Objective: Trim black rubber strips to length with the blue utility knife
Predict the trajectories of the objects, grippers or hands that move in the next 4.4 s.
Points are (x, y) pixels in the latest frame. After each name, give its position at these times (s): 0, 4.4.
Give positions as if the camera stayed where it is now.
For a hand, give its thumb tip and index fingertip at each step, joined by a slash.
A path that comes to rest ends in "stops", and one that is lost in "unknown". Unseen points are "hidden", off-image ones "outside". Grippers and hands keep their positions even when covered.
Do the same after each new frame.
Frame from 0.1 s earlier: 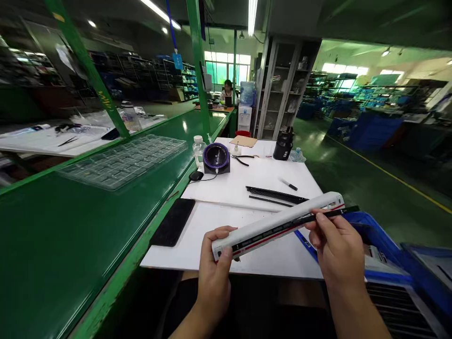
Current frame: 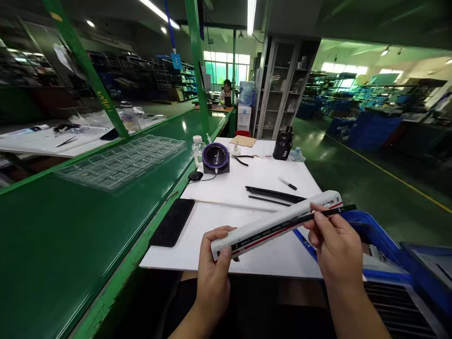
white model train shell with red stripe: (277, 225) (273, 271)
right hand: (316, 212)/(312, 206) (308, 261)/(303, 260)

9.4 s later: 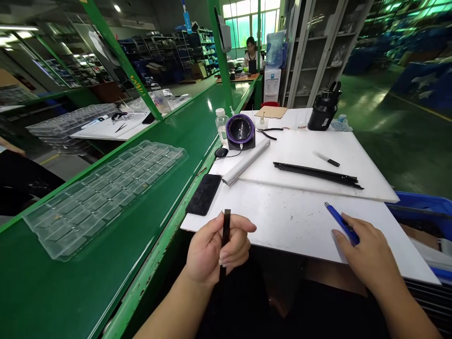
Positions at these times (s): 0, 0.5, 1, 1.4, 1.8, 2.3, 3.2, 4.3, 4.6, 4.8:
long thin black strip: (222, 271) (231, 265) (236, 286) (238, 297) (248, 295) (247, 294) (245, 296) stops
blue utility knife: (343, 224) (351, 250) (298, 256) (301, 256) (297, 260) (291, 262) stops
left hand: (227, 214)/(254, 227) (241, 212)/(266, 224) (248, 238)/(246, 256) (265, 247)/(268, 261) (274, 245)/(275, 258) stops
right hand: (340, 228)/(343, 215) (352, 243)/(339, 230) (301, 265)/(287, 252) (305, 262)/(292, 251) (306, 275)/(291, 242) (306, 279)/(285, 248) (305, 282)/(284, 250) (307, 288)/(284, 253) (306, 280)/(286, 250) (304, 283)/(285, 251)

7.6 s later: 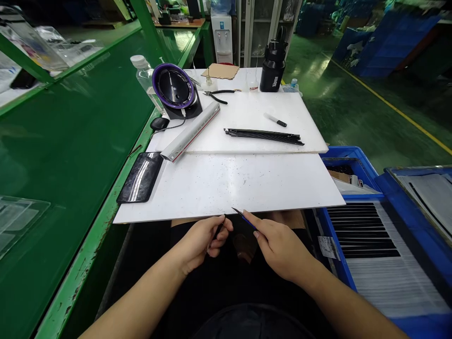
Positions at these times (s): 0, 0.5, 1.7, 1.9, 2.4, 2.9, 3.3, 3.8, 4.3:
blue utility knife: (251, 224) (244, 225) (243, 225) (242, 226) (246, 222) (242, 224) stops

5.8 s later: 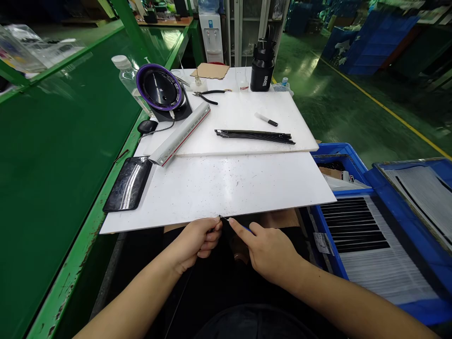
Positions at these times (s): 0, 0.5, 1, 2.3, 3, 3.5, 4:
blue utility knife: (237, 228) (243, 228) (239, 228) (254, 225) (240, 225) stops
left hand: (221, 220)/(216, 230) (216, 224)/(219, 238) (220, 219)/(221, 231) (219, 224)/(222, 240) (221, 218)/(222, 231) stops
right hand: (248, 245)/(230, 219) (251, 239)/(237, 215) (249, 239)/(233, 218) (263, 241)/(249, 216) (252, 234)/(233, 217) stops

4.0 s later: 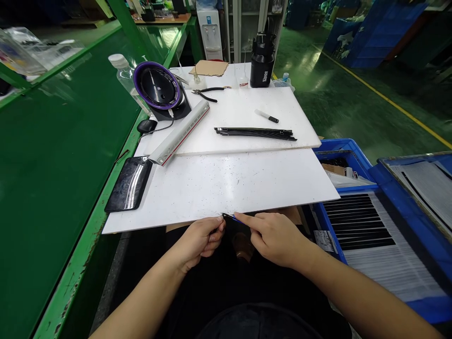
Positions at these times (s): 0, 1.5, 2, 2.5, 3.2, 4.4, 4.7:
blue utility knife: (241, 223) (241, 226) (240, 225) (240, 226) (240, 223) (240, 226) (251, 215)
left hand: (225, 218)/(221, 230) (222, 217)/(224, 227) (222, 216)/(223, 229) (222, 216)/(221, 229) (222, 216)/(219, 228) (223, 217)/(217, 229) (218, 223)/(221, 240)
right hand: (254, 230)/(234, 213) (252, 236)/(234, 216) (252, 237)/(234, 217) (253, 238)/(234, 217) (254, 232)/(234, 215) (253, 240)/(235, 218) (257, 226)/(245, 206)

